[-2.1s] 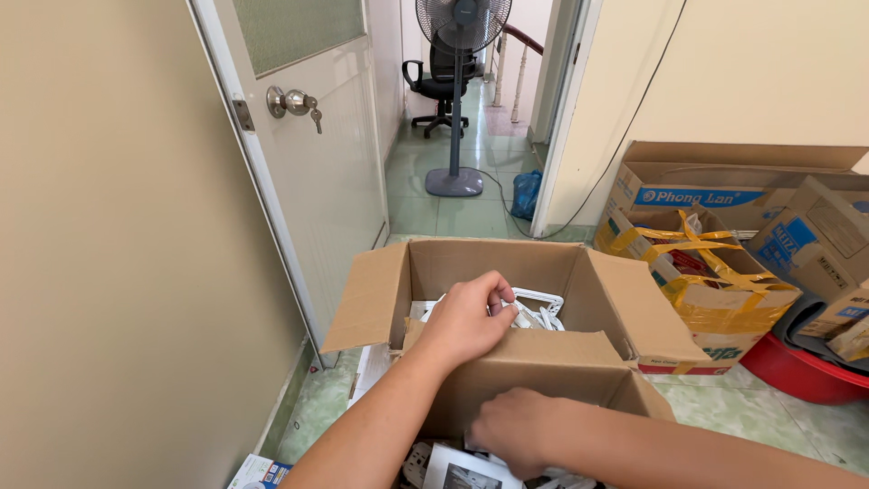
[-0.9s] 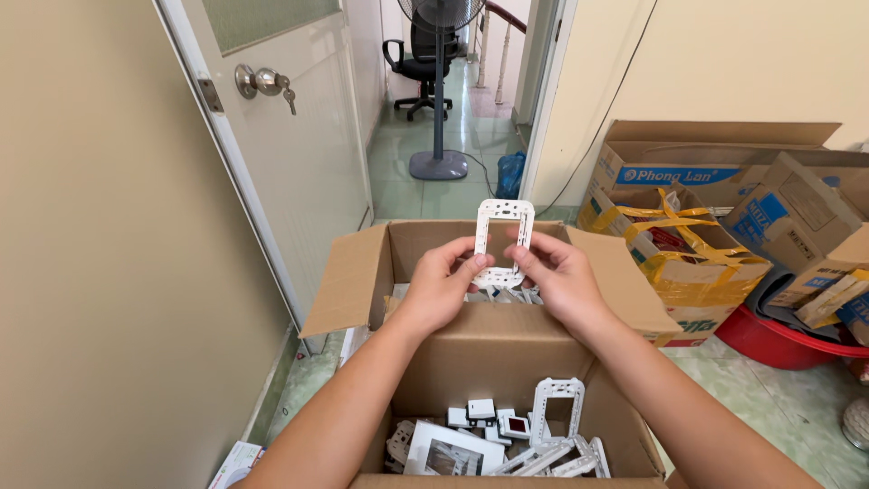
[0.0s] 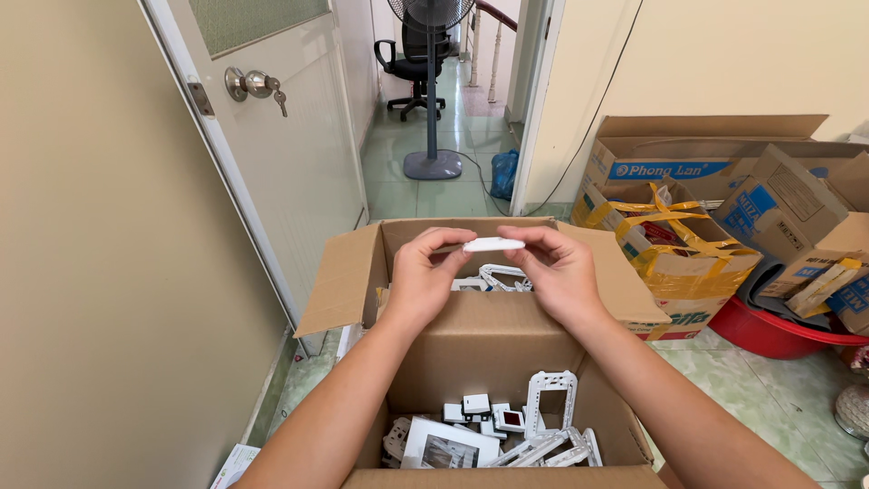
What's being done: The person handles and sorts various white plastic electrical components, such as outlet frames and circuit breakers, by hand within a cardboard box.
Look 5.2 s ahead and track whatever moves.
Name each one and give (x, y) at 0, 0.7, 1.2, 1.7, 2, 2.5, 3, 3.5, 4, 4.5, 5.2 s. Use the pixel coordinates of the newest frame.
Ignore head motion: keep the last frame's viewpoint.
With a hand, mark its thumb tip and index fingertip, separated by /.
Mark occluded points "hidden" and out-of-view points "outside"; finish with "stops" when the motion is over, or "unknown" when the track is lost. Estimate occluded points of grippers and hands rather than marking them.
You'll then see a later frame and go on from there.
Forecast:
white plastic outlet frame: (493, 244) (488, 238) (490, 241) (493, 246) (504, 255) (489, 243) (486, 264) (492, 240) (490, 237) stops
left hand: (470, 249)/(476, 236) (457, 245)/(472, 228) (470, 250)/(472, 231) (491, 260)/(484, 230) (510, 283)/(508, 242) (476, 255)/(471, 236) (487, 269)/(496, 251) (472, 245)/(474, 242) (474, 249)/(471, 216) (478, 253)/(478, 230) (476, 254)/(468, 223)
right hand: (500, 248)/(504, 231) (517, 247)/(507, 225) (506, 246)/(508, 231) (498, 258)/(505, 238) (499, 267)/(500, 244) (499, 255)/(506, 232) (474, 295)/(489, 254) (508, 244)/(509, 235) (506, 249)/(508, 230) (501, 250)/(509, 228) (509, 249)/(521, 216)

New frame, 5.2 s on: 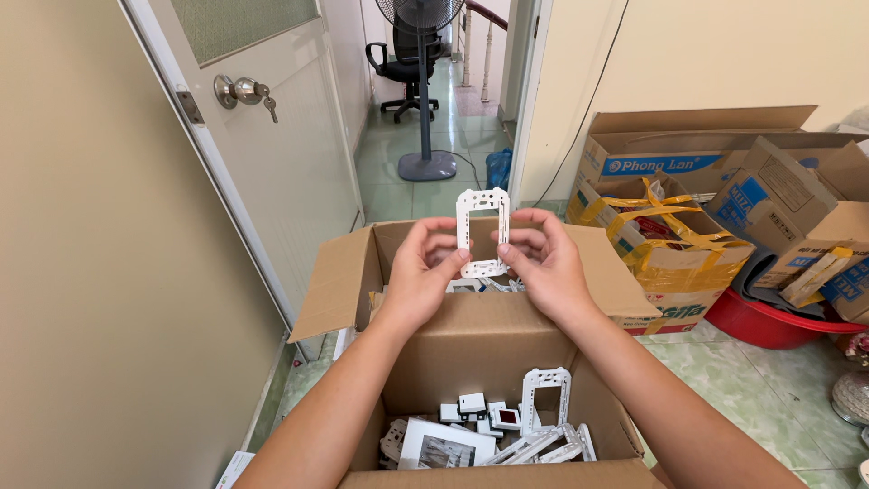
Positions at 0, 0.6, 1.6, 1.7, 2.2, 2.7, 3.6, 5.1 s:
white plastic outlet frame: (482, 234) (485, 236) (490, 251) (497, 255) (481, 242) (475, 261) (464, 287) (464, 287)
white plastic outlet frame: (546, 403) (546, 403) (546, 403) (546, 403) (546, 403) (546, 403) (546, 403) (479, 239)
left hand: (467, 255)/(459, 224) (453, 245)/(467, 230) (496, 275)/(486, 236) (503, 290)/(498, 249) (472, 258)/(462, 234) (472, 270)/(479, 244) (443, 237)/(428, 234) (463, 254)/(467, 235)
right hand: (500, 249)/(511, 216) (505, 244)/(496, 225) (493, 264)/(496, 242) (496, 268)/(497, 247) (496, 256)/(507, 229) (469, 290)/(480, 253) (484, 269)/(476, 268) (490, 251)/(492, 234)

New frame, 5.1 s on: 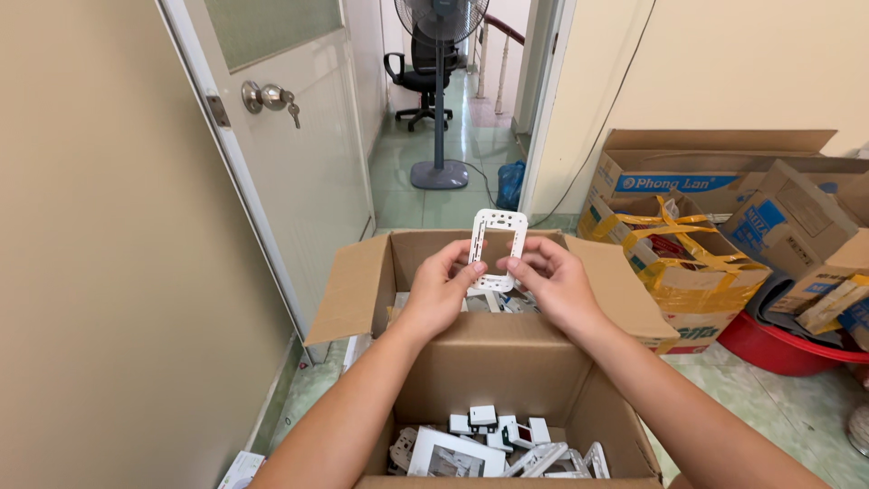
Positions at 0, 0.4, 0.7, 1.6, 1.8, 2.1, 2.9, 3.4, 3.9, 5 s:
left hand: (479, 264)/(484, 245) (474, 259)/(480, 248) (474, 262)/(479, 250) (477, 260)/(476, 249) (461, 256)/(482, 248) (475, 255)/(486, 247) (492, 269)/(487, 245) (514, 287)/(506, 252) (486, 268)/(477, 247) (482, 254)/(481, 253)

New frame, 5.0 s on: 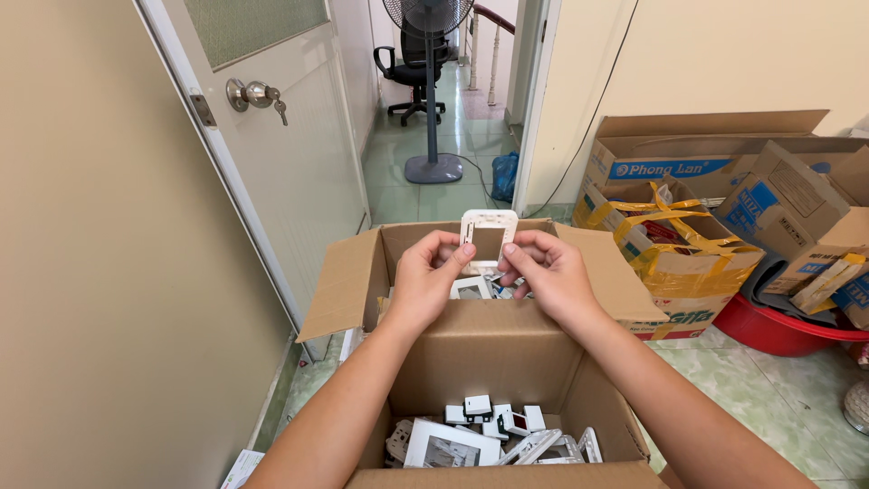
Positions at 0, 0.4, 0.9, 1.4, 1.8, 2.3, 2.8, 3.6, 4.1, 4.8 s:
white plastic outlet frame: (487, 242) (486, 246) (488, 242) (493, 254) (490, 243) (489, 243) (485, 247) (506, 255) (492, 241) (483, 263)
left hand: (472, 246)/(470, 245) (467, 247)/(469, 231) (472, 257)/(474, 235) (470, 260)/(477, 249) (472, 257)/(463, 234) (462, 239)/(475, 236) (468, 247)/(474, 239) (514, 293)/(508, 241) (475, 256)/(474, 231) (485, 269)/(494, 257)
right hand: (506, 247)/(501, 242) (509, 243)/(506, 232) (499, 258)/(510, 235) (506, 256)/(507, 243) (507, 253)/(508, 242) (511, 257)/(504, 234) (512, 253)/(502, 242) (500, 266)/(501, 243) (504, 255)/(511, 231) (474, 290)/(490, 253)

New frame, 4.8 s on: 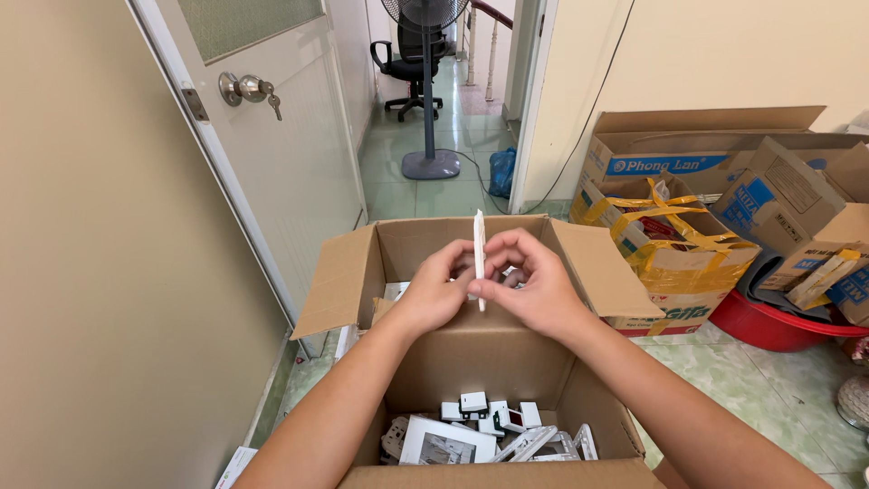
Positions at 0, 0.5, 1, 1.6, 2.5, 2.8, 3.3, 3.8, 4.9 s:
white plastic outlet frame: (479, 259) (479, 264) (467, 280) (467, 280) hidden hidden hidden hidden hidden
white plastic outlet frame: (530, 444) (530, 444) (530, 444) (515, 362) (493, 244) (481, 233) (487, 240) (491, 248) (494, 240)
left hand: (481, 265)/(490, 253) (442, 235)/(421, 225) (444, 242)/(428, 228) (450, 248)/(443, 237) (484, 258)/(488, 260) (478, 257)/(480, 248) (475, 255)/(477, 243) (465, 255)/(470, 243) (461, 243)/(472, 233)
right hand: (469, 287)/(486, 249) (498, 247)/(486, 250) (472, 302)/(459, 297) (498, 458)/(473, 450) (499, 213)/(503, 172) (496, 246)/(492, 225) (502, 246)/(499, 228) (502, 250)/(501, 235) (519, 248)/(509, 225)

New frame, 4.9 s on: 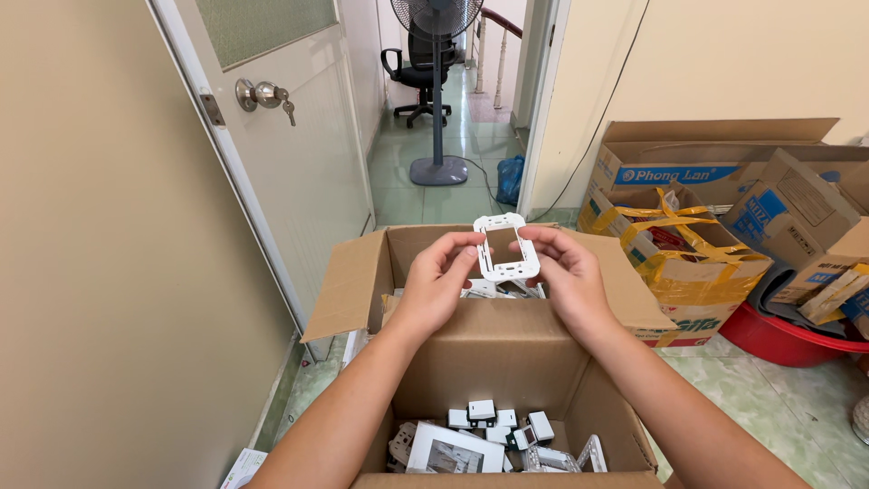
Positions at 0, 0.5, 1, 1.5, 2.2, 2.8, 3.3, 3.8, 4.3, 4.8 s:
white plastic outlet frame: (505, 247) (505, 246) (496, 249) (514, 263) (494, 251) (495, 261) (504, 248) (498, 253) (499, 246) (503, 259)
left hand: (472, 250)/(483, 240) (468, 241)/(483, 241) (484, 254)/(484, 239) (512, 292)/(516, 254) (477, 258)/(477, 248) (487, 266)/(492, 256) (485, 261)/(485, 255) (475, 249)/(481, 234) (483, 260)/(483, 239) (483, 268)/(487, 259)
right hand: (530, 256)/(520, 232) (523, 251)/(518, 236) (511, 259)/(518, 237) (509, 275)/(509, 249) (503, 266)/(513, 238) (490, 282)/(503, 251) (520, 249)/(518, 246) (523, 246)/(516, 242) (511, 258)/(518, 233) (512, 259)/(518, 247)

